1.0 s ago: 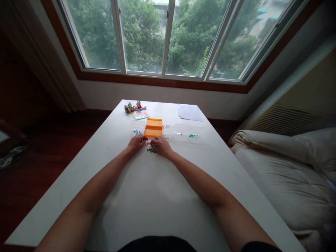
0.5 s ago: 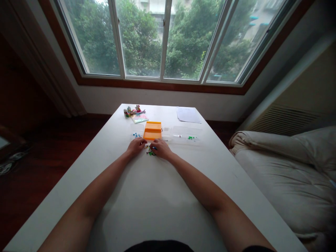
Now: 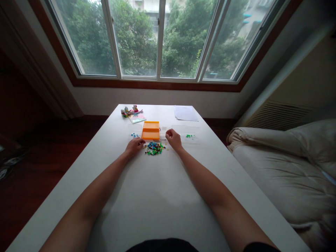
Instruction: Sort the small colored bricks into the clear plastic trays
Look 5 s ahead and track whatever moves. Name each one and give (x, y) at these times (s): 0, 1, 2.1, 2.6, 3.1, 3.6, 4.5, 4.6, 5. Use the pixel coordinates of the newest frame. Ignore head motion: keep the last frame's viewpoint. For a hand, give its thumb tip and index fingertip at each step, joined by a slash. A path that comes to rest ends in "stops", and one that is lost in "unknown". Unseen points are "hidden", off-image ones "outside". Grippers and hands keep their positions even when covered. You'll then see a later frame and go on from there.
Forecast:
small red brick: (166, 132) (176, 134) stops
small dark brick: hidden hidden hidden hidden (164, 136) (171, 134) (178, 135) stops
small blue brick: hidden hidden hidden hidden hidden hidden (143, 141) (141, 139) (137, 135)
left hand: (143, 144)/(145, 144) (143, 144)/(145, 144) (143, 144)/(145, 145) (143, 144)/(145, 144) (146, 145)/(148, 145) (147, 147)/(150, 146) (144, 143)/(145, 143) (142, 141)/(143, 141) (137, 138)/(138, 137)
right hand: (168, 135)/(167, 135) (157, 145)/(154, 145) (151, 151)/(150, 150) (150, 151)/(150, 149) (165, 136)/(164, 137) (172, 135)/(171, 135) (162, 146)/(161, 147) stops

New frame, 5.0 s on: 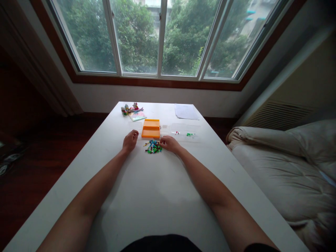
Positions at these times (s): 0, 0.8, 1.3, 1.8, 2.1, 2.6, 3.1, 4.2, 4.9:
left hand: (137, 135)/(138, 135) (135, 135)/(134, 128) (137, 135)/(137, 130) (137, 136)/(137, 130) (137, 136)/(137, 130) (137, 136)/(138, 131) stops
right hand: (160, 145)/(161, 145) (171, 144)/(170, 145) (178, 134)/(177, 134) (175, 134)/(175, 135) (178, 133)/(177, 133) (177, 134)/(176, 133) (177, 134)/(176, 133) (177, 132)/(176, 132) (175, 134)/(174, 134)

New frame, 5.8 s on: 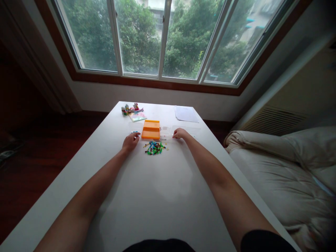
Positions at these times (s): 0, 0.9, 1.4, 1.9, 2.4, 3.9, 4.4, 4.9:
small red brick: (173, 137) (169, 131) (165, 135) stops
right hand: (174, 139)/(174, 138) (170, 132)/(170, 132) (180, 131)/(177, 130) (191, 136)/(188, 135) (189, 138)/(186, 135) (184, 139)/(183, 139) (184, 139)/(183, 138) (174, 144)/(173, 144)

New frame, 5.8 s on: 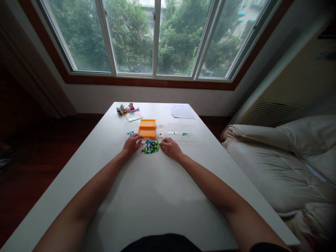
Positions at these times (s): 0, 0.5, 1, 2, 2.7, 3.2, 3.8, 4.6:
small green brick: hidden hidden hidden hidden (164, 145) (162, 145) (188, 132) (187, 134)
right hand: (162, 147)/(159, 146) (162, 149)/(159, 148) (162, 148)/(161, 148) (162, 147)/(161, 148) (165, 144)/(164, 144) (163, 148)/(162, 149) (189, 131)/(189, 130) (164, 145)/(163, 144)

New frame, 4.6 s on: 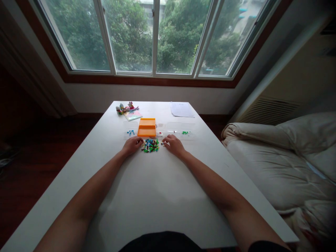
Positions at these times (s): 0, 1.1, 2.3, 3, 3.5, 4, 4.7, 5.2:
small dark brown brick: (162, 143) (169, 136) (174, 132) stops
left hand: (142, 142)/(143, 143) (143, 142)/(147, 140) (137, 138)/(138, 137) (134, 136)/(132, 128) (134, 136)/(134, 129) (135, 136)/(134, 129) (139, 140)/(142, 139) (141, 141)/(144, 141)
right hand: (164, 144)/(163, 143) (171, 137)/(171, 137) (177, 133)/(177, 131) (161, 145)/(158, 145) (161, 148)/(157, 148) (161, 147)/(159, 147) (174, 133)/(174, 131) (176, 133)/(176, 128)

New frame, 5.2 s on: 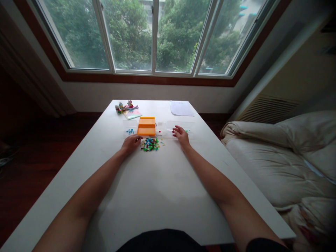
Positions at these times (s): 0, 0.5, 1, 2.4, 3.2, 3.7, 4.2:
right hand: (175, 131)/(176, 127) (169, 136)/(167, 133) (165, 138)/(163, 136) (159, 150)/(157, 148) (176, 132)/(177, 131) (182, 129)/(182, 128) (186, 130)/(187, 128)

